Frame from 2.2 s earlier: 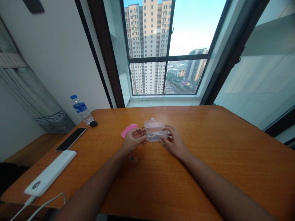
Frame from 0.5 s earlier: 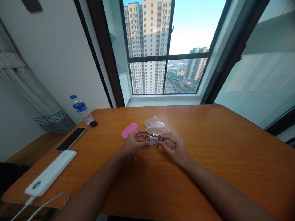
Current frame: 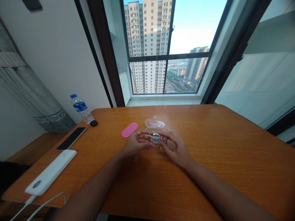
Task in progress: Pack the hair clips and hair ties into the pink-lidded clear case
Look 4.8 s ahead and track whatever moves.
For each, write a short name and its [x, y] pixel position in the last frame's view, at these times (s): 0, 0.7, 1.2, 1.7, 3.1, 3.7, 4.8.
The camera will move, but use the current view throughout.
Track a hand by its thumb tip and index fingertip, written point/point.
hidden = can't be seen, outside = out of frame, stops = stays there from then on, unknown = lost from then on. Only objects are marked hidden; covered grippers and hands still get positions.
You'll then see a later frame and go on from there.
small gold hair clip: [159, 142] [156, 146] [153, 148] [157, 146] [158, 133] [156, 134] [156, 134]
left hand: [153, 144]/[149, 135] [154, 152]/[156, 140] [153, 146]/[154, 137] [151, 142]/[155, 137] [142, 131]/[141, 134] [143, 136]/[144, 135] [134, 155]/[136, 154]
right hand: [162, 142]/[158, 133] [157, 150]/[157, 142] [159, 148]/[158, 147] [161, 144]/[159, 137] [162, 134]/[162, 131] [166, 134]/[163, 134] [167, 141]/[163, 140]

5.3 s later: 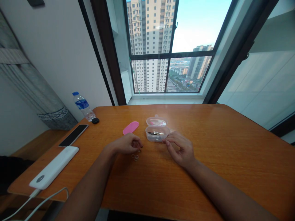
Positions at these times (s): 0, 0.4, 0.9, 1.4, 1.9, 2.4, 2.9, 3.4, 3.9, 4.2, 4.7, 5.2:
pink oval tray lid: [131, 128] [131, 128] [131, 128] [131, 128] [131, 128] [131, 128] [131, 128] [131, 128] [131, 128] [133, 126] [136, 118] [158, 126]
left hand: [138, 151]/[142, 149] [137, 150]/[142, 149] [137, 149]/[142, 150] [137, 151]/[140, 150] [133, 148]/[136, 147] [135, 150]/[137, 150] [133, 149]/[133, 149] [136, 151]/[138, 151] [135, 151]/[136, 151] [134, 134]/[135, 129] [133, 125]/[132, 117] [149, 136]/[151, 128]
right hand: [167, 143]/[163, 142] [165, 144]/[161, 144] [164, 145]/[159, 144] [163, 145]/[159, 145] [163, 146]/[159, 145] [161, 148]/[158, 148] [161, 148]/[158, 148] [160, 149]/[158, 149] [160, 149]/[157, 149] [161, 149]/[157, 149] [164, 144]/[160, 140] [166, 134]/[163, 126]

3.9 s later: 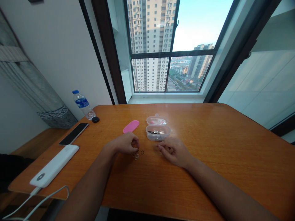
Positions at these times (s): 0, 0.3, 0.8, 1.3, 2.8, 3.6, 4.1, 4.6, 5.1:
pink oval tray lid: [131, 127] [133, 125] [136, 117] [158, 125] [156, 130] stops
dark brown hair tie: [142, 152] [142, 152] [142, 152] [142, 152] [142, 152] [142, 152] [142, 152] [142, 152] [153, 145]
left hand: [135, 150]/[136, 150] [134, 133]/[135, 128] [133, 124]/[132, 116] [149, 135]/[151, 127] [149, 135]/[150, 131] [137, 150]/[138, 149] [141, 151]/[141, 151] [140, 152]/[141, 152] [153, 146]/[152, 146]
right hand: [160, 148]/[157, 148] [161, 148]/[157, 148] [165, 142]/[160, 139] [166, 133]/[164, 125] [164, 136]/[161, 129] [165, 137]/[162, 127] [166, 136]/[162, 127] [166, 137]/[162, 128] [157, 153]/[155, 144]

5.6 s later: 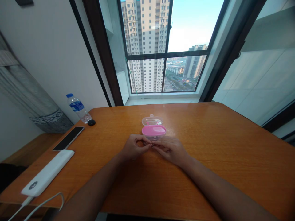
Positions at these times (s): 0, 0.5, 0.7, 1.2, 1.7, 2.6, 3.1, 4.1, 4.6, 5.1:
dark brown hair tie: [153, 144] [152, 138] [151, 139] [152, 143] [152, 144] [158, 136] [161, 128] stops
left hand: [152, 146]/[151, 145] [149, 138]/[146, 137] [149, 138]/[145, 136] [152, 145]/[148, 142] [152, 146]/[149, 143] [148, 139]/[146, 137] [128, 136]/[130, 136] [125, 149]/[125, 151] [128, 154]/[128, 155] [131, 156]/[131, 156]
right hand: [155, 148]/[151, 143] [157, 143]/[156, 140] [158, 143]/[158, 139] [155, 145]/[154, 142] [156, 148]/[152, 143] [161, 138]/[160, 138] [163, 127]/[163, 128] [132, 150]/[132, 150] [140, 150]/[140, 151] [137, 160]/[136, 158]

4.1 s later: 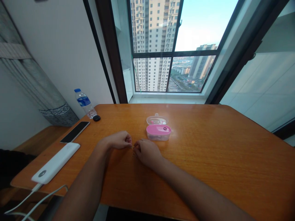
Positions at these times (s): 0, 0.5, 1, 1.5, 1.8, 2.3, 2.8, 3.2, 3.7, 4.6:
pale green hair tie: [138, 155] [138, 155] [137, 155] [144, 154] [150, 156] [156, 146] [158, 138] [157, 139] [157, 142] [168, 130]
left hand: [129, 146]/[129, 148] [132, 152]/[132, 152] [135, 153]/[135, 153] [138, 150]/[138, 151] [139, 148]/[138, 148] [155, 148]/[150, 144] [152, 139]/[145, 137] [155, 142]/[148, 139] [156, 144]/[150, 142] [150, 136]/[153, 131]
right hand: [136, 147]/[136, 147] [144, 148]/[144, 150] [141, 157]/[140, 156] [147, 156]/[147, 158] [152, 156]/[154, 158] [156, 147]/[157, 149] [162, 136]/[161, 139] [159, 141]/[158, 142] [157, 143]/[156, 145] [170, 132]/[169, 134]

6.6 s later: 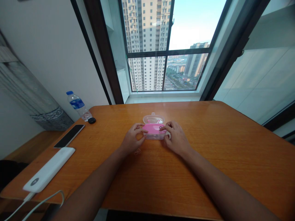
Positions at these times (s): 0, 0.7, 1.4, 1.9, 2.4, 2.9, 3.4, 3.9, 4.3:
peach hair tie: [138, 151] [138, 151] [138, 151] [139, 151] [139, 148] [139, 146] [140, 148] [150, 154] [150, 153]
left hand: [145, 136]/[149, 133] [142, 135]/[146, 129] [135, 150]/[135, 150] [137, 151]/[137, 151] [134, 149]/[135, 149] [138, 148]/[140, 146] [139, 147]/[139, 148] [150, 154]/[149, 154] [150, 154]/[150, 153]
right hand: [168, 135]/[161, 130] [168, 135]/[160, 129] [160, 146]/[154, 148] [159, 153]/[150, 155] [159, 153]/[151, 155] [159, 153]/[151, 155] [159, 153]/[151, 156] [151, 155]/[156, 157] [151, 155]/[155, 157]

